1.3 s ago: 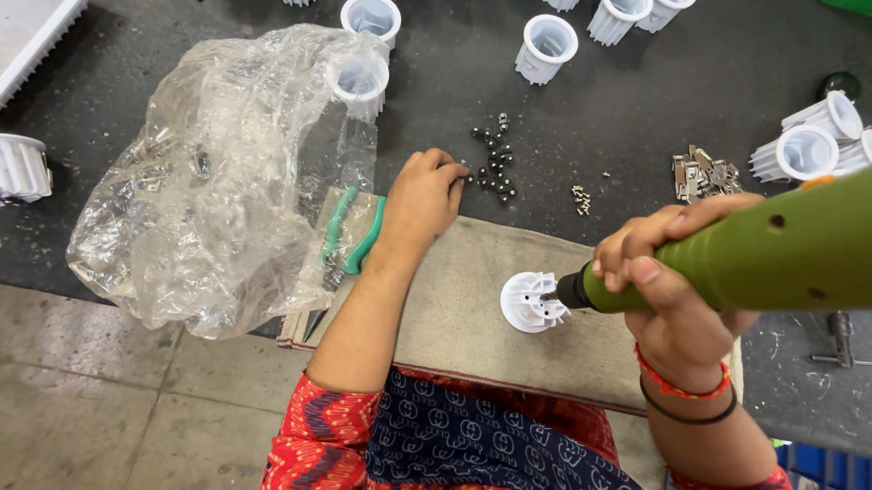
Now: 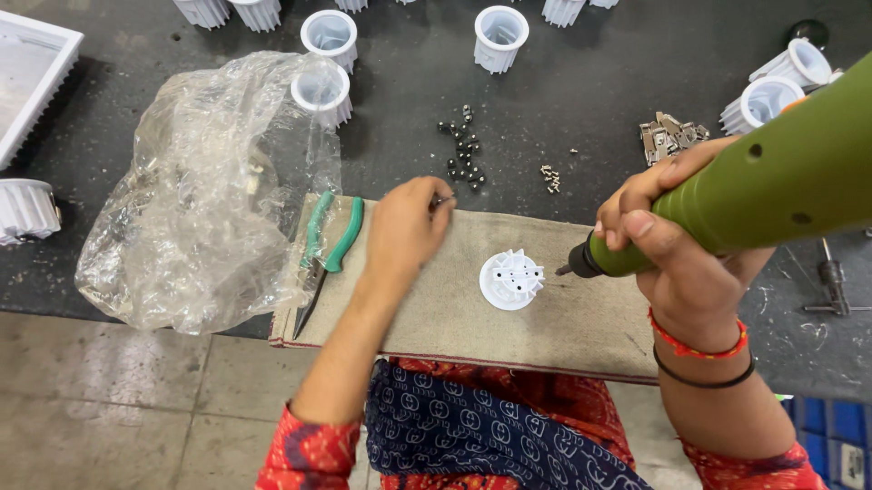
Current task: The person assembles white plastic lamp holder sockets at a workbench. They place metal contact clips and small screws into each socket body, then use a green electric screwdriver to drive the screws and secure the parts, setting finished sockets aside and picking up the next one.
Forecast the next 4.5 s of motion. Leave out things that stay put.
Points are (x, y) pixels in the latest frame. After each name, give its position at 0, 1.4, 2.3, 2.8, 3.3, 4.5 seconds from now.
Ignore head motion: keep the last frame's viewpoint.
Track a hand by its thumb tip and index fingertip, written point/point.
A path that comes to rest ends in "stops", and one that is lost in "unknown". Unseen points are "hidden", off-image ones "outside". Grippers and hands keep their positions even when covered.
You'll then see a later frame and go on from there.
green electric screwdriver: (743, 191) (709, 209) (703, 197) (680, 209) (666, 181) (702, 179)
small black screw terminal: (437, 201) (528, 273) (525, 273) (533, 275) (536, 276) hidden
left hand: (452, 210)/(449, 198) (517, 284)/(518, 274) (548, 307)/(509, 241) (548, 305)/(516, 249) (551, 308)/(520, 251) (522, 307)/(507, 252)
right hand: (642, 217)/(672, 183) (618, 222)/(657, 193) (637, 206)/(672, 174) (630, 211)/(664, 179) (601, 207)/(629, 168) (601, 217)/(627, 188)

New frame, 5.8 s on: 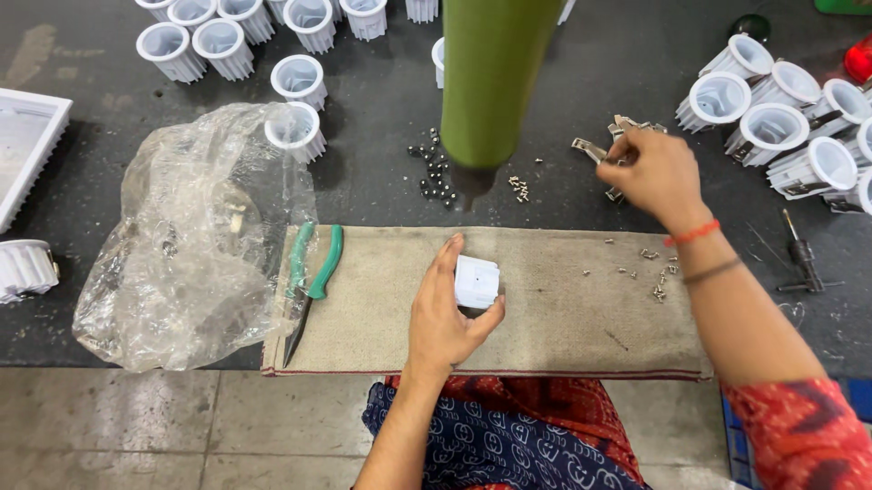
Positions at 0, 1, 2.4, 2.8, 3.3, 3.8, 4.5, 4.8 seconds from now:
green electric screwdriver: (490, 75) (490, 75) (490, 75) (490, 75) (490, 75) (490, 75) (490, 75) (661, 38)
white plastic lamp socket: (476, 283) (477, 282) (483, 280) (485, 281) (484, 280) (491, 276) stops
metal contact clip: (590, 150) (482, 275) (489, 283) (490, 283) (494, 282) (496, 270) stops
small silver screw: (538, 161) hidden (547, 160) (532, 184) (508, 223) (474, 278) stops
left hand: (500, 299)/(455, 236) (500, 303)/(457, 237) (503, 294)/(483, 240) (504, 294)/(485, 240) (507, 296)/(487, 237) (509, 291)/(491, 235) (514, 288)/(493, 234) (514, 286)/(492, 235)
right hand: (602, 171)/(611, 161) (493, 295)/(492, 271) (559, 160)/(556, 151) (560, 172)/(556, 154) (507, 283)/(493, 277) (534, 289)/(498, 280) (557, 232)/(540, 226) (607, 89)/(610, 78)

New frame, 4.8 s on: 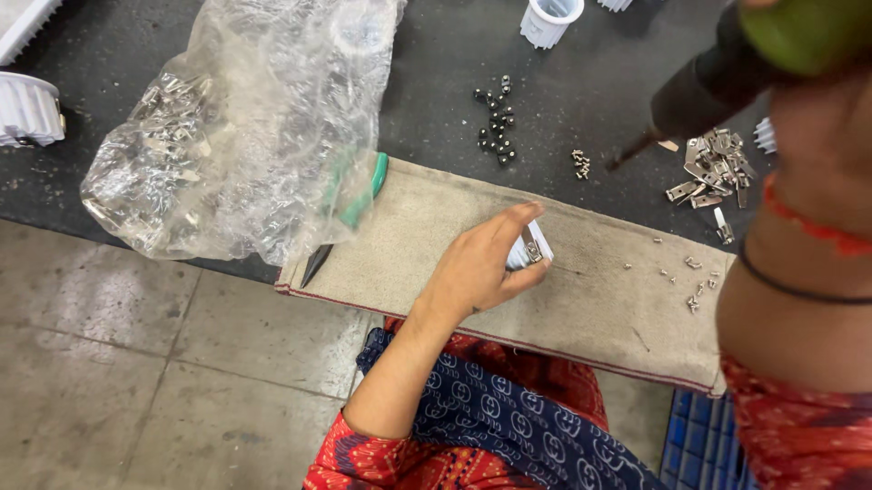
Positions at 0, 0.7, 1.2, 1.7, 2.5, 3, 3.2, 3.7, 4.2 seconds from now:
green electric screwdriver: (797, 34) (731, 222) (723, 222) (720, 226) (733, 235) (737, 227) (737, 187) (765, 220) (727, 243)
white plastic lamp socket: (529, 248) (534, 250) (535, 250) (540, 252) (551, 258) (551, 261) (529, 255) (517, 265) (517, 270)
metal contact clip: (531, 245) (539, 251) (542, 252) (546, 254) (556, 261) (554, 263) (532, 259) hidden hidden
small silver screw: (531, 248) (542, 252) (541, 250) (546, 250) (557, 258) (555, 260) hidden hidden hidden
left hand: (545, 263)/(537, 206) (553, 264)/(540, 206) (554, 266)/(542, 205) (558, 266)/(545, 207) (566, 278)/(551, 218) (569, 275)/(551, 219) (543, 278)/(531, 215) (534, 287)/(521, 214) (535, 293)/(525, 230)
right hand: (734, 73)/(744, 61) (688, 206)/(703, 202) (671, 205)/(694, 194) (657, 202)/(691, 188) (657, 223)/(696, 201) (626, 224)/(665, 197) (645, 201)/(677, 176) (643, 229)/(679, 205) (605, 244)/(641, 222)

